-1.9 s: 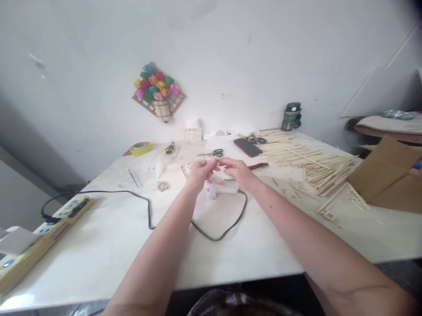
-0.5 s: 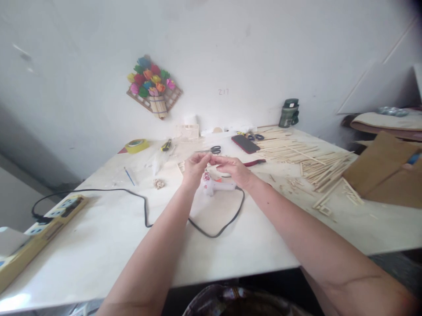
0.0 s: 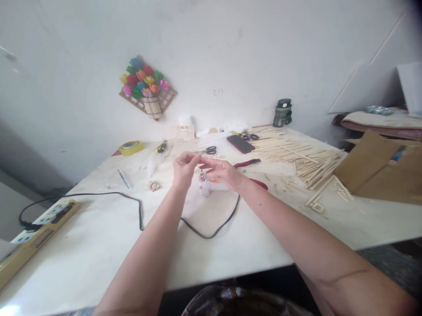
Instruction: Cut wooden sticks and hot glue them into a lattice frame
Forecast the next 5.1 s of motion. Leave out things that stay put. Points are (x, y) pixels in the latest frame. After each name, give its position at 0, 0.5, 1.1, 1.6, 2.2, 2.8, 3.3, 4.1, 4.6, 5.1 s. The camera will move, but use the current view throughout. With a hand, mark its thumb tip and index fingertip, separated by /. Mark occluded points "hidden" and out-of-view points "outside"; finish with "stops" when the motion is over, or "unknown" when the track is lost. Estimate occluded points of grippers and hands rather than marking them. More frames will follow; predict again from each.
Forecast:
short wooden stick piece: (200, 159) (186, 154) (203, 158) (205, 159) (205, 159) (210, 160) (204, 158) (209, 162) (209, 168) (210, 161)
left hand: (201, 155)/(199, 158) (187, 150)/(188, 159) (202, 154)/(203, 164) (206, 158)/(200, 161) (206, 161)/(201, 164) (212, 162)/(207, 166) (204, 154)/(203, 168) (209, 159)/(206, 169) (211, 170)/(209, 174) (211, 162)/(209, 163)
right hand: (210, 175)/(197, 158) (211, 172)/(202, 155) (214, 167)/(208, 155) (214, 168)/(208, 155) (216, 164)/(210, 155) (217, 164)/(214, 153) (217, 155)/(219, 163) (212, 161)/(210, 162) (227, 151)/(228, 152) (209, 164)/(209, 163)

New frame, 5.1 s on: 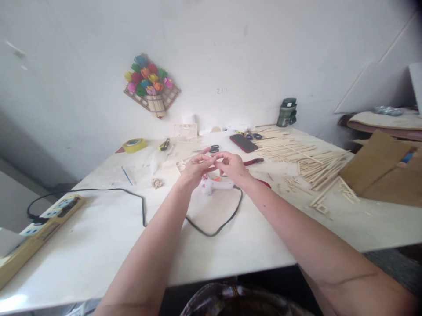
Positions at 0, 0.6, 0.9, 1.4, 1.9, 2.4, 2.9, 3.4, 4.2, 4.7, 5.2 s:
white hot glue gun: (212, 184) (212, 184) (212, 184) (212, 184) (212, 184) (212, 184) (212, 184) (212, 184) (211, 183) (225, 157) (235, 153)
short wooden stick piece: (214, 159) (215, 160) (213, 162) (211, 159) (213, 159) (212, 158) (204, 154) hidden hidden hidden hidden
left hand: (214, 160)/(213, 162) (211, 158)/(214, 158) (211, 158)/(210, 159) (214, 155)/(214, 166) (212, 157)/(209, 163) (213, 156)/(213, 167) (205, 151)/(213, 164) (178, 163)/(177, 163) (180, 172)/(178, 169) (187, 164)/(186, 167) (211, 177)/(211, 174)
right hand: (212, 163)/(212, 161) (217, 158)/(218, 157) (214, 164)/(214, 163) (214, 163)/(214, 163) (217, 161)/(217, 154) (216, 160)/(213, 156) (222, 153)/(221, 158) (246, 149)/(247, 153) (221, 188)/(217, 181) (228, 164)/(230, 157) (236, 166)/(236, 160)

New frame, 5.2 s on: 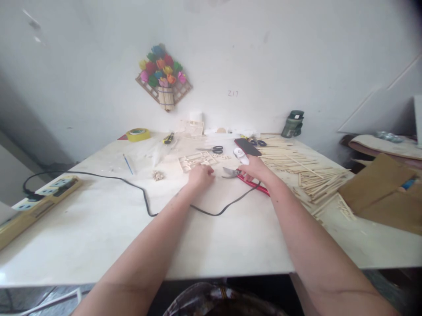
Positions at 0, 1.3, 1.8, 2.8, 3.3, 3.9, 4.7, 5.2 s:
white hot glue gun: (241, 156) (239, 155) (238, 153) (214, 146) (179, 146) (181, 145) (170, 145) (172, 142)
red-handled pruning shears: (243, 176) (238, 169) (237, 161) (234, 159) stops
left hand: (212, 176)/(213, 173) (216, 176)/(215, 175) (219, 179)/(216, 176) (211, 162)/(206, 164) (175, 153)/(173, 158) (178, 151)/(177, 155) (165, 148)/(163, 151) unknown
right hand: (239, 169)/(239, 163) (236, 166)/(237, 160) (234, 161)/(236, 157) (206, 149)/(201, 152) (189, 180)/(187, 169) (191, 179)/(188, 174) stops

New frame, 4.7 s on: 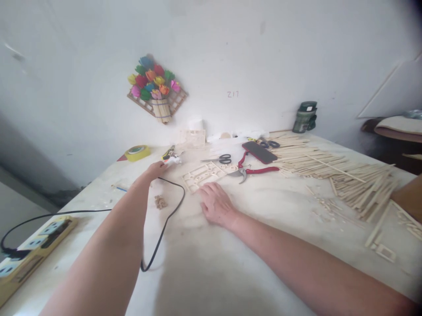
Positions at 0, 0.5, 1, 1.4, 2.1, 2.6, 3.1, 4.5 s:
white hot glue gun: (172, 161) (174, 157) (176, 154) (169, 160) (171, 157) (174, 152) (182, 161) (176, 167)
right hand: (203, 204)/(197, 197) (202, 204)/(197, 196) (202, 203)/(197, 197) (203, 204)/(198, 198) (203, 204)/(198, 199) (203, 203)/(198, 199) (203, 203)/(199, 200) (197, 212)/(183, 208)

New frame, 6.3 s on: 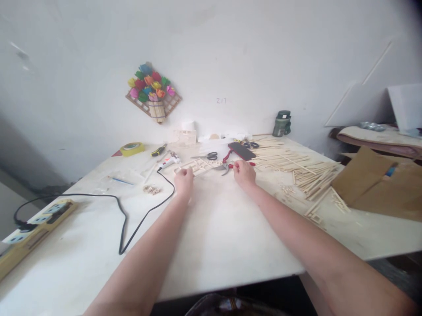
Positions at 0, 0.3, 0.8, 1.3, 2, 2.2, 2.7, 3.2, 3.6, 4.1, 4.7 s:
red-handled pruning shears: (229, 165) (229, 165) (229, 165) (230, 165) (240, 161) (242, 162) (247, 156) (243, 166) (240, 176) stops
left hand: (194, 170)/(195, 176) (204, 176)/(205, 178) (204, 176)/(206, 179) (208, 177)/(208, 176) (222, 184)/(217, 176) (227, 179)/(219, 172) (252, 173)/(253, 165) (222, 173)/(225, 179) (227, 176)/(228, 186) (247, 190)/(242, 179) (240, 203)/(245, 194)
right hand: (236, 166)/(234, 165) (238, 171)/(233, 167) (226, 185)/(229, 186) (236, 168)/(233, 166) (244, 165)/(243, 164) (246, 166)/(246, 166) (249, 161)/(250, 160) (247, 174)/(245, 172) (239, 184)/(238, 181) (253, 168)/(252, 169) (274, 166)/(268, 163)

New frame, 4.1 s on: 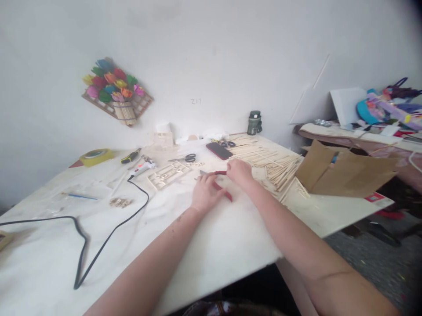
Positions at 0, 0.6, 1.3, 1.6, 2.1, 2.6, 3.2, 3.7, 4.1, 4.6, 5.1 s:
left hand: (224, 190)/(219, 179) (219, 203)/(223, 194) (224, 192)/(220, 191) (222, 190)/(216, 196) (220, 190)/(215, 195) (214, 182)/(210, 189) (210, 179)/(209, 184) (210, 180)/(210, 185) (211, 182)/(211, 185) (206, 178)/(205, 182) (203, 174)/(200, 185)
right hand: (229, 167)/(228, 168) (248, 163)/(244, 161) (243, 163)/(240, 163) (239, 165)/(239, 166) (238, 165)/(237, 166) (230, 161)/(229, 162) (233, 161)/(232, 160) (244, 166)/(241, 164) (243, 159)/(242, 159) (251, 158)/(246, 157) (247, 157)/(244, 158)

